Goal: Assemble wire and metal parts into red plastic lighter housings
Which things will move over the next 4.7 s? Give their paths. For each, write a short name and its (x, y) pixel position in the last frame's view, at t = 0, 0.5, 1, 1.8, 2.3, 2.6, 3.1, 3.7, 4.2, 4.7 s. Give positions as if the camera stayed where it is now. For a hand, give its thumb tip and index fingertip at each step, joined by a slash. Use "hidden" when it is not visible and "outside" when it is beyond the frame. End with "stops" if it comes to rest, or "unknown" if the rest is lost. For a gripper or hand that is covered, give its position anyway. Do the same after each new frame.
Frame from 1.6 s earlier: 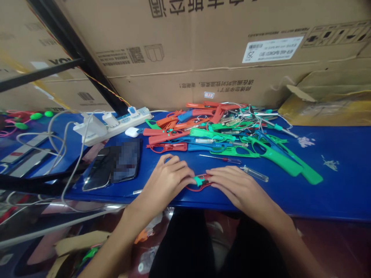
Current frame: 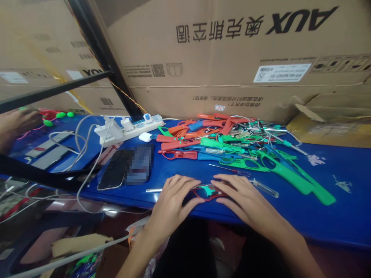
red lighter housing with metal tube: (208, 192) (205, 193) (206, 192) (215, 191) (210, 194) (209, 194) (213, 193) stops
clear lighter gas tank: (265, 188) (265, 188) (265, 188) (256, 184) (222, 186) (221, 187) (222, 185) (222, 186) stops
left hand: (203, 200)/(202, 185) (203, 201)/(202, 189) (203, 199)/(203, 189) (211, 180)/(208, 181) (205, 176)/(205, 180) (207, 185)/(213, 185) (208, 186)/(212, 188) (208, 187)/(212, 188) (209, 188)/(212, 189) (210, 189)/(212, 189)
right hand: (220, 199)/(211, 184) (215, 196)/(206, 188) (214, 195)/(204, 190) (260, 188)/(252, 183) (225, 189)/(219, 186) (225, 190)/(220, 189) (225, 189)/(219, 186) (225, 189)/(219, 187) (226, 190)/(218, 188) (226, 194)/(219, 189)

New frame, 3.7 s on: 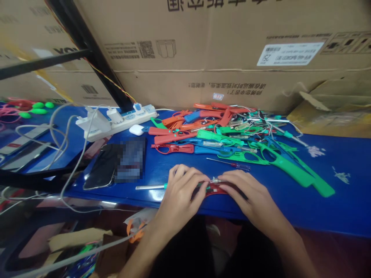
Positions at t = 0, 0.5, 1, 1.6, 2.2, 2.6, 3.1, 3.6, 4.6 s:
red lighter housing with metal tube: (211, 189) (212, 191) (211, 191) (210, 194) (212, 194) (212, 195) (213, 197) (213, 196) (209, 195)
clear lighter gas tank: (221, 181) (219, 182) (219, 183) (217, 186) (220, 184) (220, 186) (222, 187) (221, 185) (225, 191)
left hand: (206, 183)/(210, 184) (207, 185)/(211, 185) (208, 186)/(211, 185) (208, 187)/(212, 187) (208, 186)/(211, 187) (210, 186)/(213, 188) (210, 185)/(212, 190) (206, 185)/(209, 183) (200, 202)/(201, 187)
right hand: (225, 186)/(217, 183) (225, 187)/(217, 185) (226, 190)/(217, 185) (223, 193)/(216, 188) (225, 190)/(218, 185) (223, 192)/(216, 188) (224, 193)/(217, 189) (226, 192)/(217, 186) (230, 193)/(220, 189)

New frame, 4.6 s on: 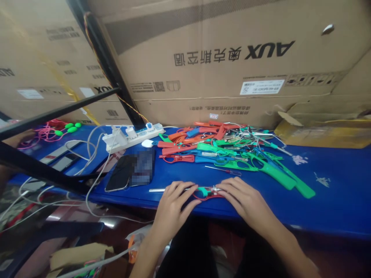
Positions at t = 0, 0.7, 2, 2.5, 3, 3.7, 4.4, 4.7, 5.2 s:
red lighter cover shell: (177, 150) (177, 150) (177, 150) (177, 150) (177, 150) (198, 153) (219, 157) (210, 179) (209, 187)
left hand: (199, 199)/(200, 187) (198, 198)/(199, 187) (205, 269)/(204, 253) unknown

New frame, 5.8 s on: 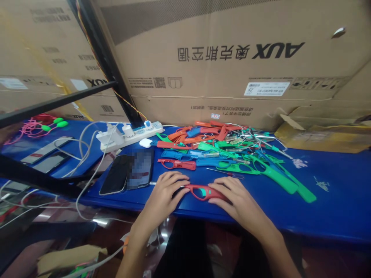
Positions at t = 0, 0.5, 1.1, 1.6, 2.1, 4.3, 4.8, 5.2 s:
red lighter housing with metal tube: (205, 194) (205, 194) (203, 192) (199, 198) (206, 208) (184, 176) (182, 175) (181, 176)
small green trigger: (203, 192) (203, 193) (202, 189) hidden hidden (184, 168) (181, 165) (180, 166)
red lighter cover shell: (210, 192) (210, 193) (208, 186) (205, 193) (212, 205) (184, 180) stops
left hand: (189, 189)/(193, 186) (189, 189)/(193, 186) (187, 188)/(191, 187) (172, 199)/(177, 188) (186, 209)/(190, 200) (179, 163)/(192, 163) (178, 165)/(188, 161) (177, 165)/(185, 160)
right hand: (212, 201)/(208, 187) (213, 196)/(212, 192) (218, 197)/(211, 184) (208, 212)/(217, 204) (209, 216)/(216, 209) (338, 168)/(334, 176) (195, 192)/(188, 194) (193, 191)/(187, 195)

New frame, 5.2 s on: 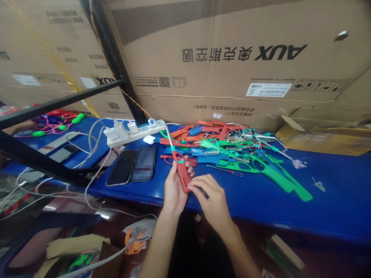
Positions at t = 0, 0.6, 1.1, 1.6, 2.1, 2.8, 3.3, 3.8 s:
red lighter housing with metal tube: (182, 171) (179, 170) (183, 167) (189, 171) (189, 172) (204, 190) (213, 194) (215, 194)
small green trigger: (181, 161) (177, 161) (179, 160) (185, 161) (186, 161) (197, 184) hidden hidden
red lighter cover shell: (183, 175) (180, 173) (185, 170) (192, 176) (191, 177) (208, 194) (217, 195) (218, 194)
left hand: (178, 160)/(186, 156) (174, 160)/(182, 158) (181, 161)/(189, 159) (185, 164)/(194, 157) (186, 164)/(198, 158) (167, 169)/(158, 157) (215, 213)/(221, 194) (235, 213)/(227, 187)
right hand: (192, 185)/(187, 188) (189, 189)/(184, 188) (197, 188)/(193, 179) (201, 196)/(199, 186) (199, 197)/(199, 189) (227, 215)/(222, 205) (236, 207)/(226, 199) (241, 186)/(235, 177)

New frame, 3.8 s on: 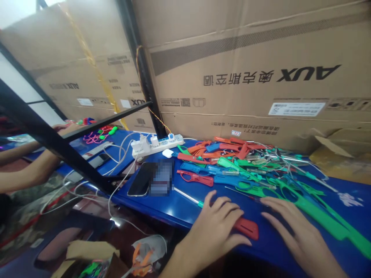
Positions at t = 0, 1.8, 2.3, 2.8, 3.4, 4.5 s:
red lighter housing with metal tube: (237, 222) (223, 220) (223, 220) (226, 218) (236, 220) (236, 217)
red lighter cover shell: (240, 224) (228, 223) (228, 223) (231, 221) (242, 223) (242, 220)
dark-handled screwdriver: hidden hidden hidden (309, 216) (295, 219) (284, 215)
left hand: (262, 253)/(251, 216) (172, 187)/(166, 166) (171, 186)/(170, 170) (240, 240)/(237, 209) (253, 237)/(260, 225) (252, 235)/(260, 224)

